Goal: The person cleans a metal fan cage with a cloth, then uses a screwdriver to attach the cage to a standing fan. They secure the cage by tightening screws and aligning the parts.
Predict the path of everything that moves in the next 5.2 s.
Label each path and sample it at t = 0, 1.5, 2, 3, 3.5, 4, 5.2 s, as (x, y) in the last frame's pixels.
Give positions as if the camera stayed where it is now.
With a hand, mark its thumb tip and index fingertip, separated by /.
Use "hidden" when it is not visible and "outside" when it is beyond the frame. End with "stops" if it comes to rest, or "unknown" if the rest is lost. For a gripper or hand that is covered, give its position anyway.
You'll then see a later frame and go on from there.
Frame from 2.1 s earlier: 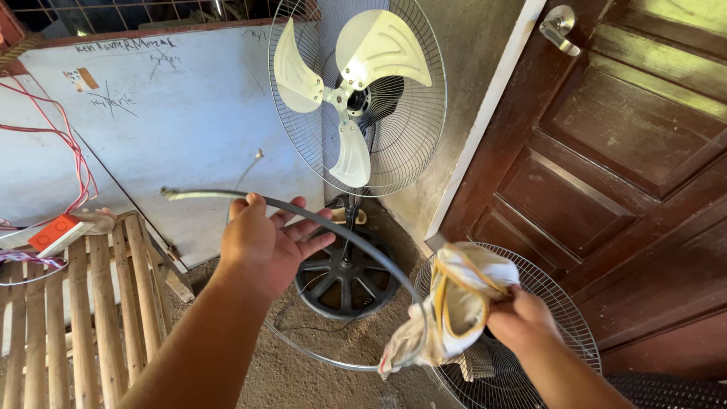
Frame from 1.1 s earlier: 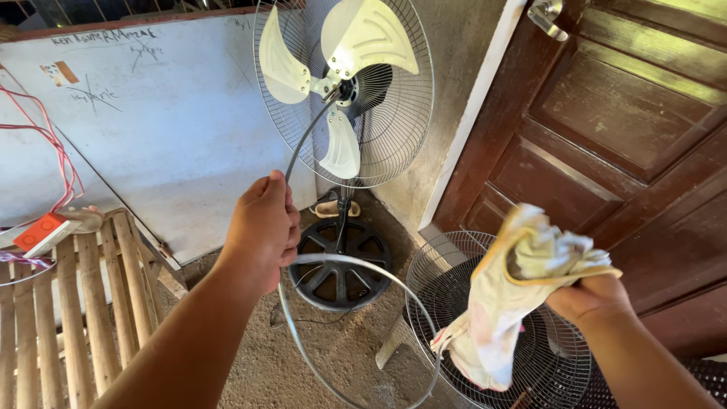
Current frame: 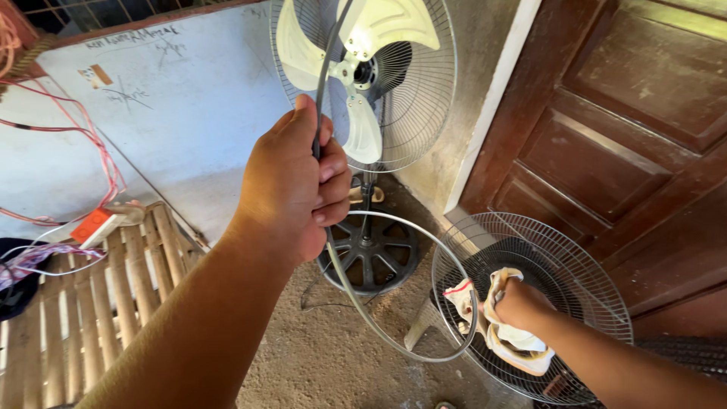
white cloth with yellow trim: (505, 320) (418, 238) (407, 259) (345, 242) (258, 251) (363, 264) (480, 223)
gray fan cage rim band: (346, 278) (341, 155) (336, 173) (418, 217) (452, 210) (385, 226) (394, 268)
left hand: (298, 96)/(320, 138) (370, 184)/(382, 198) (353, 188)/(366, 206) (302, 187)/(305, 186) (232, 190)/(204, 178) (339, 171)/(364, 193) (382, 201)/(397, 226)
right hand: (484, 304)/(501, 294) (442, 156)/(413, 169) (393, 233)/(395, 225) (429, 229)/(430, 230) (471, 217)/(465, 214) (397, 254)/(400, 247) (575, 150)/(537, 134)

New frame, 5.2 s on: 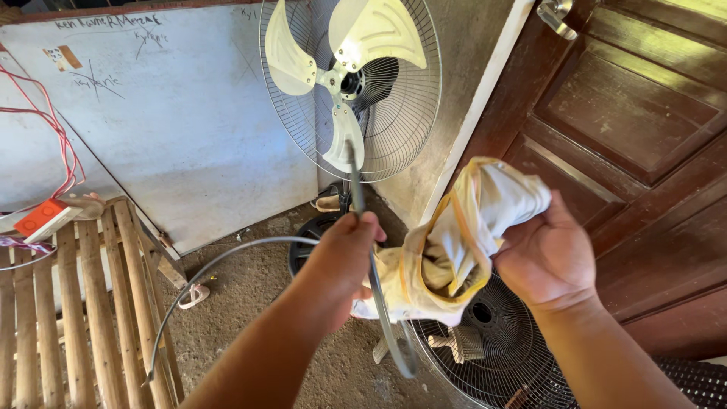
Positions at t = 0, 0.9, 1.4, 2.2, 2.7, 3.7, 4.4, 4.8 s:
white cloth with yellow trim: (460, 244) (439, 207) (443, 263) (438, 262) (418, 287) (402, 292) (411, 253) (394, 258)
gray fan cage rim band: (375, 284) (417, 263) (415, 245) (407, 246) (389, 254) (376, 232) (375, 235) (371, 229)
left hand: (368, 218)/(380, 242) (430, 230)/(442, 260) (428, 241)/(438, 266) (422, 225)/(432, 248) (408, 213)/(420, 239) (365, 227)/(379, 247) (368, 236)/(381, 267) (370, 234)/(383, 261)
right hand: (549, 183)/(516, 165) (453, 157)/(431, 140) (439, 169)/(427, 178) (455, 185)/(423, 190) (430, 200)/(411, 210) (420, 221)/(395, 225) (429, 163)/(413, 156) (394, 219)/(384, 213)

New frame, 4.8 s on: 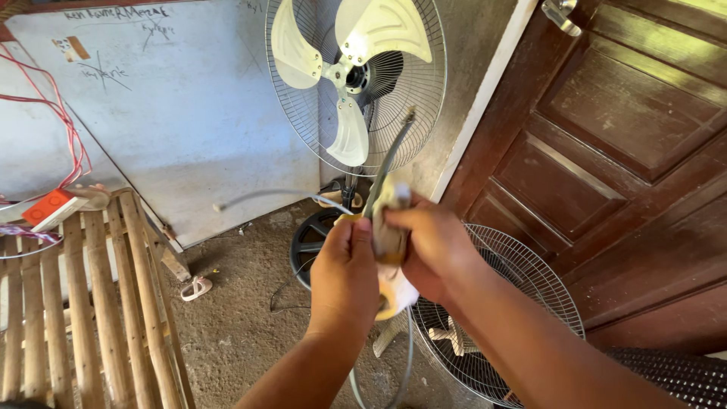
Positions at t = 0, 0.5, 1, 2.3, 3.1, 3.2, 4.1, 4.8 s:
white cloth with yellow trim: (391, 250) (466, 319) (433, 312) stops
gray fan cage rim band: (366, 218) (340, 213) (366, 247) (288, 238) (275, 189) (279, 188) (306, 247) (294, 231)
left hand: (365, 223)/(378, 250) (330, 215)/(346, 241) (333, 212)/(347, 242) (234, 262)/(209, 307) (180, 212)/(170, 242) (180, 208)/(172, 243) (232, 237)/(192, 277) (217, 239)/(173, 282)
right hand: (390, 210)/(380, 204) (505, 264)/(499, 250) (499, 291)/(495, 282) (398, 210)/(427, 158) (409, 187)/(399, 193) (414, 190)/(405, 196) (398, 238)/(398, 252) (376, 242)/(375, 237)

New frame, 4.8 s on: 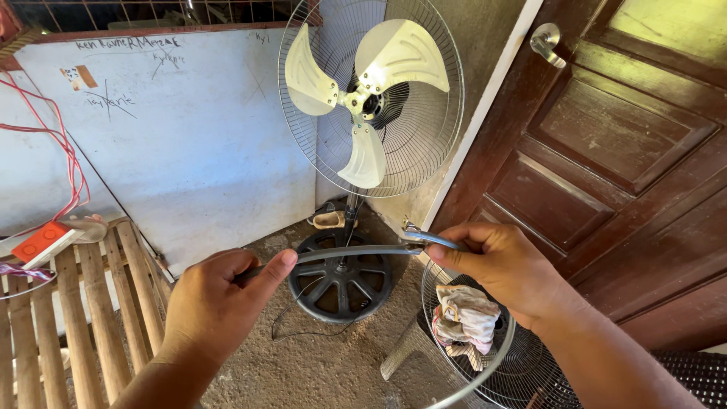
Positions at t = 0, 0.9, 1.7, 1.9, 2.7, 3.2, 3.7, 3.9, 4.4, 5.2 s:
gray fan cage rim band: (358, 250) (405, 253) (405, 276) (406, 273) (424, 261) (437, 239) (451, 232) (469, 230) (470, 246) (434, 268)
left hand: (287, 261)/(242, 307) (398, 263)/(379, 256) (378, 287)/(371, 284) (380, 286)/(373, 287) (426, 270)/(394, 266) (437, 244)/(404, 242) (453, 231)/(428, 239) (454, 234)/(432, 233) (446, 251)/(430, 250) (419, 282)/(404, 278)
right hand: (436, 256)/(429, 252) (426, 265)/(418, 258) (420, 291)/(410, 272) (424, 285)/(421, 273) (436, 278)/(437, 273) (447, 254)/(447, 250) (458, 246)/(453, 238) (481, 252)/(490, 226) outside/(539, 402) outside/(512, 392)

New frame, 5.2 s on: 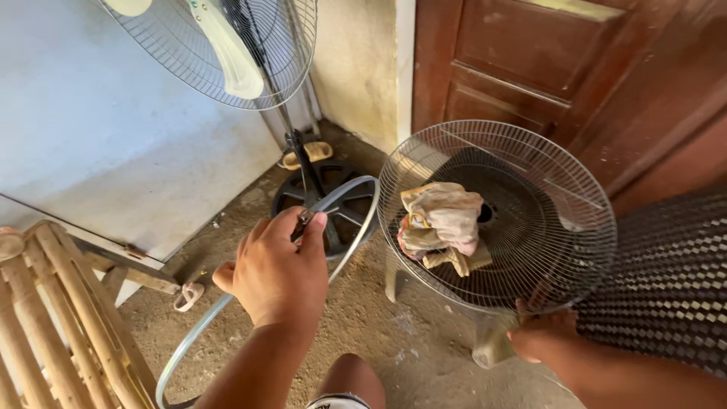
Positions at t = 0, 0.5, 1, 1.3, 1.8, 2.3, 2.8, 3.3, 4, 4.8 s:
white cloth with yellow trim: (441, 220) (441, 220) (441, 220) (441, 220) (441, 220) (441, 220) (441, 220) (434, 244) (448, 250) (473, 238)
gray fan cage rim band: (341, 192) (347, 191) (338, 181) (279, 187) (26, 119) (74, 7) (79, 39) (155, 146) (249, 178) (263, 144)
screwdriver: hidden hidden hidden (446, 348) (399, 166) (389, 76) (467, 158) (555, 373) (556, 332) (558, 291)
left hand: (317, 220)/(301, 219) (325, 219)/(310, 217) (304, 216)/(288, 215) (236, 212)/(221, 212) outside outside outside/(19, 101) (74, 197)/(83, 195) (212, 208)/(206, 214) (210, 186)/(204, 190)
right hand: (511, 329)/(523, 299) (503, 338)/(519, 318) (504, 360)/(505, 346) (479, 336)/(482, 326) (340, 71)/(369, 65) (290, 32)/(314, 43) (431, 85)/(436, 94) (448, 274)/(454, 254) (473, 282)/(464, 263) (489, 192)/(507, 194)

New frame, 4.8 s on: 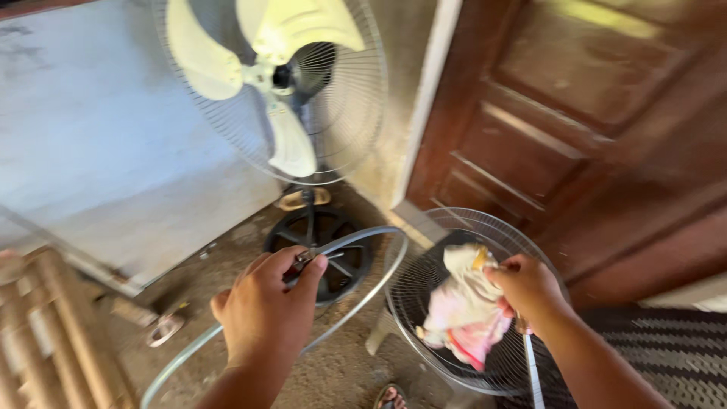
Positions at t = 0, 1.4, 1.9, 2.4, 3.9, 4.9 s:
white cloth with yellow trim: (468, 307) (690, 384) (724, 389) hidden hidden hidden
gray fan cage rim band: (354, 236) (445, 243) (384, 227) (345, 213) (347, 208) (436, 241)
front wire fan cage: (477, 301) (477, 301) (477, 301) (477, 301) (564, 217) (483, 248)
screwdriver: (530, 358) hidden (680, 401) hidden (624, 118) (515, 190)
left hand: (320, 263)/(305, 260) (417, 282)/(393, 282) (354, 263)/(333, 276) (312, 237)/(300, 245) (309, 234)/(289, 236) (390, 249)/(382, 245)
right hand: (486, 275)/(497, 277) (711, 379)/(705, 357) (498, 381)/(493, 354) (444, 368)/(446, 354) (602, 129)/(586, 121) (504, 191)/(491, 189)

